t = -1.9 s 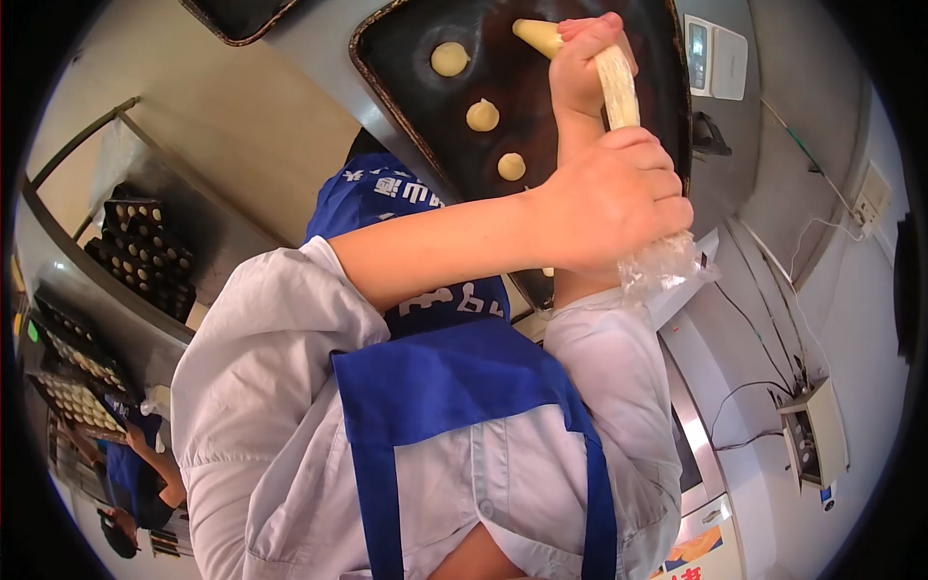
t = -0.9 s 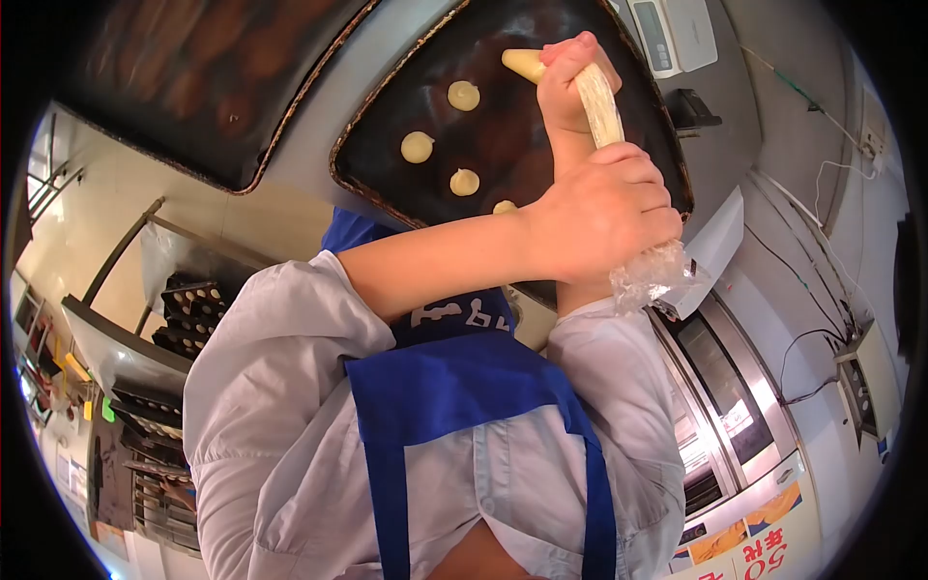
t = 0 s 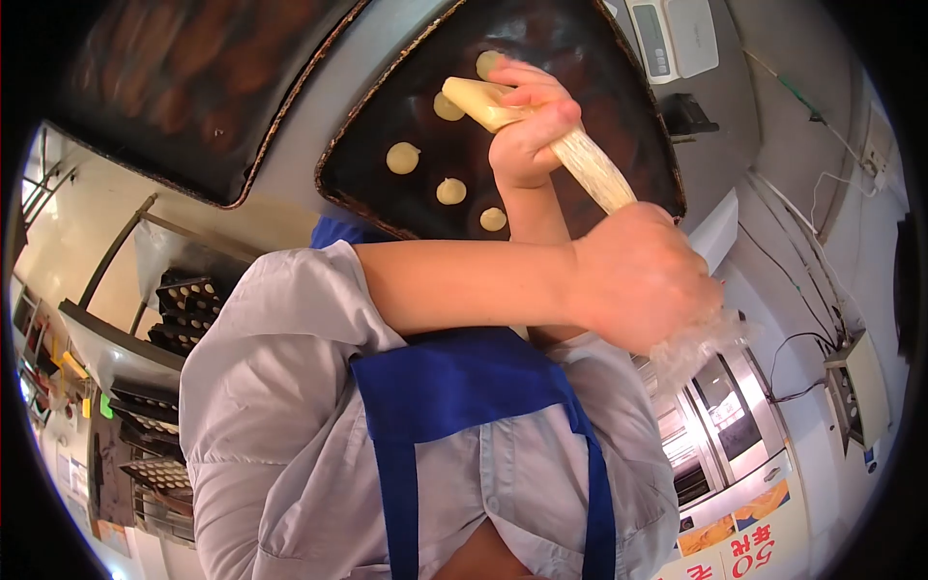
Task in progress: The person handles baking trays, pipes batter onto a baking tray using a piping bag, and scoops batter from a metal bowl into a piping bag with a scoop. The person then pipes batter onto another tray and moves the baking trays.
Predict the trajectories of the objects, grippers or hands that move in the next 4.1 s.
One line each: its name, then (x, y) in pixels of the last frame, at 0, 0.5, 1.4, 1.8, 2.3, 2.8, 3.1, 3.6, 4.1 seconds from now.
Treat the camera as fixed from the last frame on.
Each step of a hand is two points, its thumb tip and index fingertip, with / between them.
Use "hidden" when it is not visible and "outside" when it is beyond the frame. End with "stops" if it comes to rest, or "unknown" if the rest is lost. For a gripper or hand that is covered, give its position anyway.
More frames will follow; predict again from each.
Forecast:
clear plastic piping bag: (594, 171) (661, 133) (625, 107) (649, 212) (638, 332) (617, 324) (618, 323) (620, 307) (620, 304)
left hand: (681, 319)/(669, 295) (710, 292)/(718, 273) (657, 230)/(661, 214) (661, 342)/(670, 325) (629, 417)/(633, 408) (615, 387)/(617, 380) (617, 385)/(619, 378) (635, 370)/(634, 361) (630, 373)/(630, 364)
right hand: (574, 92)/(516, 99) (642, 44)/(612, 26) (633, 21)/(591, 17) (655, 127)/(609, 120) (654, 282)/(650, 243) (637, 277)/(611, 269) (638, 275)/(611, 271) (631, 249)/(601, 246) (632, 242)/(603, 238)

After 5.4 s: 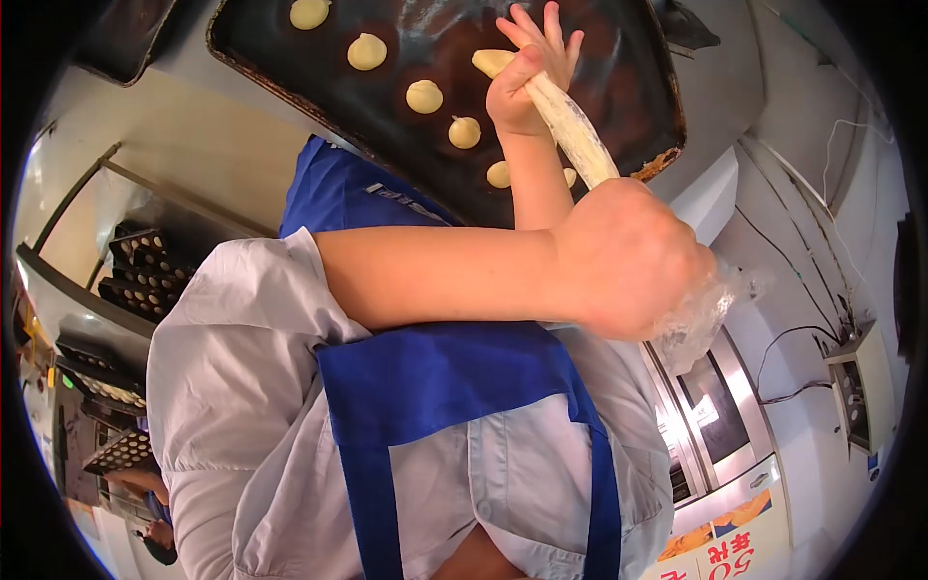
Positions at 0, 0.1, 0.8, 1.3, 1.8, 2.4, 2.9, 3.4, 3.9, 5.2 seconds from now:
clear plastic piping bag: (583, 145) (577, 139) (568, 127) (572, 78) (511, 55) (586, 67) (582, 28) (570, 21) (599, 41) (616, 109)
left hand: (672, 301)/(665, 269) (672, 305)/(665, 270) (655, 290)/(667, 261) (701, 343)/(705, 313) (654, 235)/(658, 226) (714, 401)/(698, 383) (715, 201)/(706, 182) (709, 180)/(711, 162) (715, 230)/(716, 211) (679, 275)/(687, 262)
right hand: (540, 37)/(507, 17) (531, 31)/(508, 15) (512, 35)/(496, 14) outside outside outside outside outside outside (555, 22)/(560, 14)

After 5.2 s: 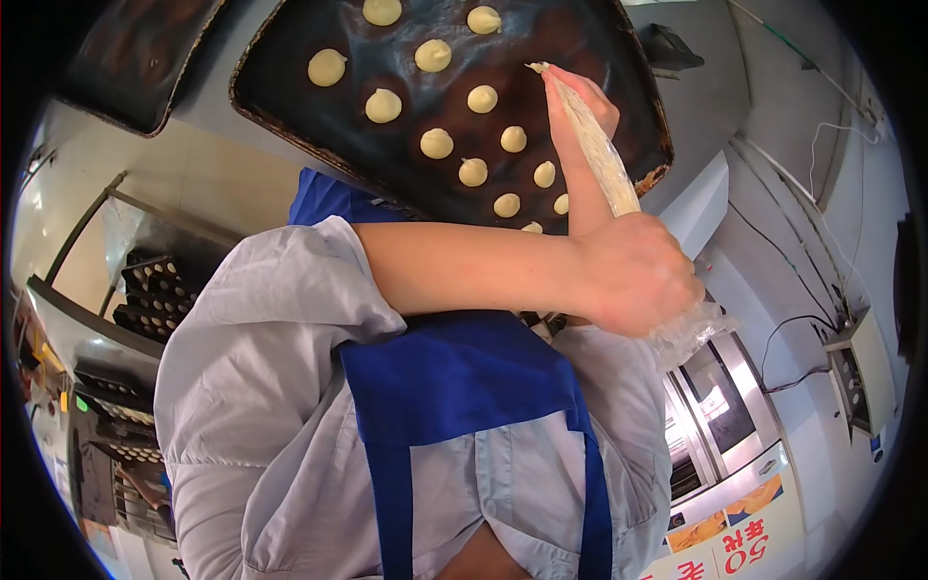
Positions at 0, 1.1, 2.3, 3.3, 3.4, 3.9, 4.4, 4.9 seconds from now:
clear plastic piping bag: (605, 162) (601, 159) (547, 391) (434, 483) (437, 487) (462, 475) (486, 468) (475, 466)
left hand: (656, 301)/(662, 291) (663, 297)/(672, 281) (560, 424)/(579, 445) (428, 471)/(437, 472) (436, 477)/(444, 478) (491, 466)/(485, 465) (514, 453)/(512, 453) (500, 448)/(496, 451)
right hand: (551, 73)/(555, 64) (541, 75)/(551, 63) (517, 391)/(529, 369) (419, 492)/(424, 491) (422, 494)/(426, 492) (433, 487)/(434, 487) (456, 485)/(461, 483) (449, 483)/(455, 481)

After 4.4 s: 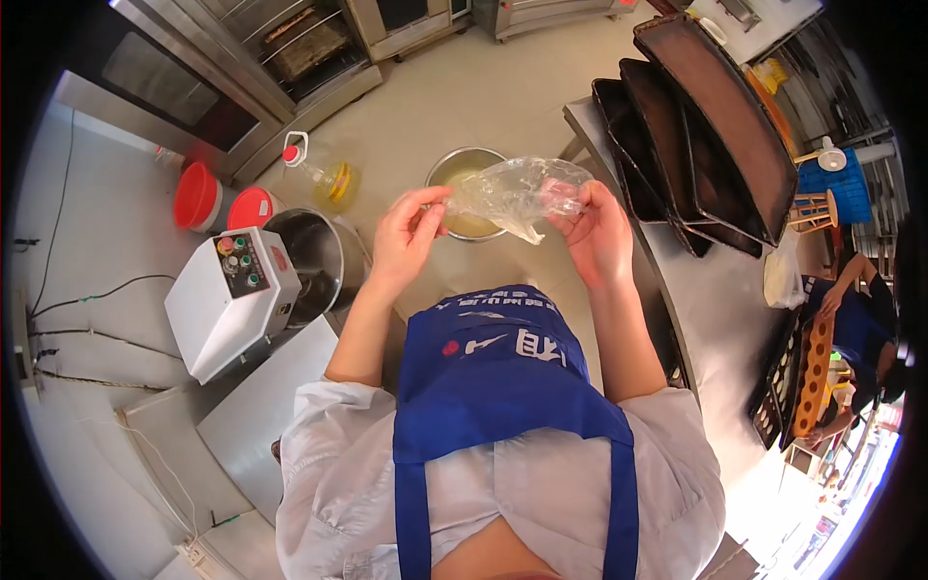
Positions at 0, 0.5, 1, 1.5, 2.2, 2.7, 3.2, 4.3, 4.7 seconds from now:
clear plastic piping bag: (512, 194) (533, 182) (513, 161) (498, 159) (498, 204) (472, 211) (478, 223) (460, 200) (423, 219)
left hand: (435, 200)/(441, 183) (462, 195)/(472, 198) (469, 205)/(473, 208) (471, 170)/(487, 163) (439, 185)/(458, 197) (425, 182)/(444, 193) (421, 219)/(434, 216) (391, 211)/(392, 210) (414, 231)/(399, 201)
right hand: (595, 183)/(583, 191) (609, 154)/(595, 159) (539, 162)/(534, 174) (517, 167)/(511, 169) (554, 190)/(549, 191) (503, 185)/(498, 190) (524, 186)/(511, 195) (539, 167)/(525, 167) (483, 111)/(483, 113)

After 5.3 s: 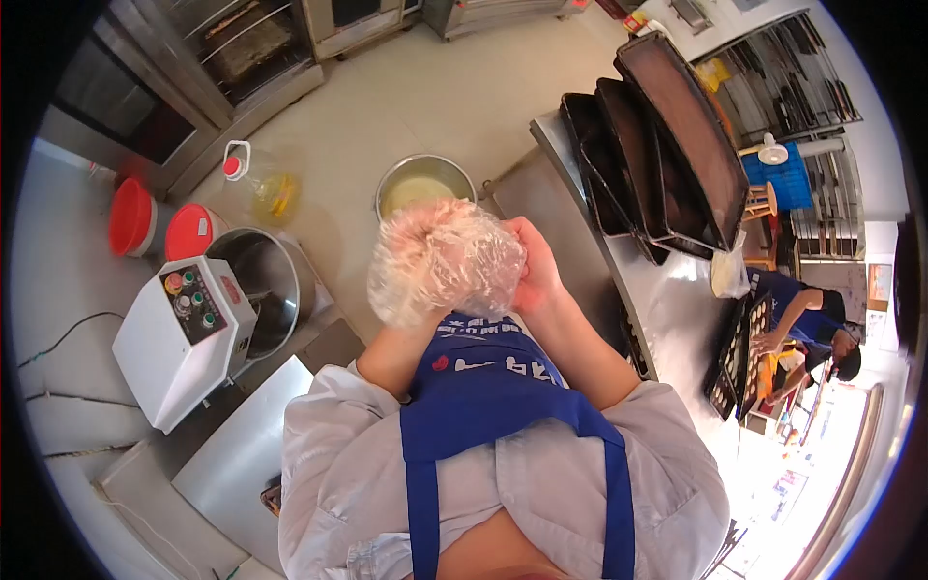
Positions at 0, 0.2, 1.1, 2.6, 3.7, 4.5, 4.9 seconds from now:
clear plastic piping bag: (444, 262) (408, 218) (389, 212) (409, 212) (386, 216) stops
white plastic scoop: hidden hidden (439, 210) (435, 228) (433, 201) (438, 219) (428, 235)
left hand: (454, 224)/(451, 197) (400, 192)/(404, 162) (359, 219)/(384, 199) (403, 202)/(411, 197) (374, 209)/(374, 207) (378, 213)/(377, 203) (391, 206)/(383, 201)
right hand: (497, 223)/(512, 237) (484, 215)/(503, 233) (429, 197)/(427, 203) (448, 230)/(445, 222) (433, 208)/(433, 209) (441, 220)/(446, 220) (430, 230)/(435, 236)

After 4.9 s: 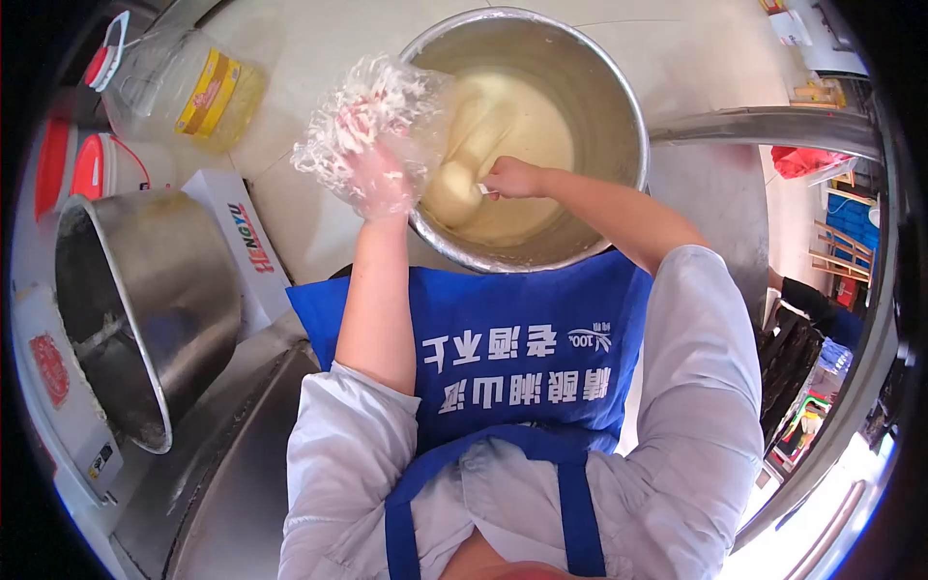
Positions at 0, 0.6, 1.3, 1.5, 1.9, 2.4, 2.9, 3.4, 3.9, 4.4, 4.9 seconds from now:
clear plastic piping bag: (371, 135) (384, 116) (558, 228) (554, 236) (514, 242) (485, 149) (488, 184) (493, 179) (446, 126) (394, 134) (359, 125)
white plastic scoop: (478, 188) (636, 168) (769, 209) (798, 157) (753, 163) (690, 139) (645, 114) (586, 104) (556, 117) (510, 167) (472, 186)
left hand: (385, 117)/(365, 100) (405, 95)/(375, 44) (637, 237)/(609, 91) (603, 203)/(578, 76) (510, 107)/(522, 49) (545, 89)/(549, 55) (441, 158)/(509, 60) (328, 150)/(463, 69) (435, 123)/(431, 70) (412, 118)/(359, 89) (319, 117)/(321, 101)
right hand: (485, 181)/(493, 193) (668, 187)/(664, 190) (787, 259)/(772, 234) (823, 226)/(839, 196) (819, 226)/(847, 180) (778, 187)/(769, 113) (718, 152)/(711, 105) (615, 166)/(618, 129) (574, 130)/(567, 123) (519, 172)/(526, 171) (489, 174)/(497, 188)

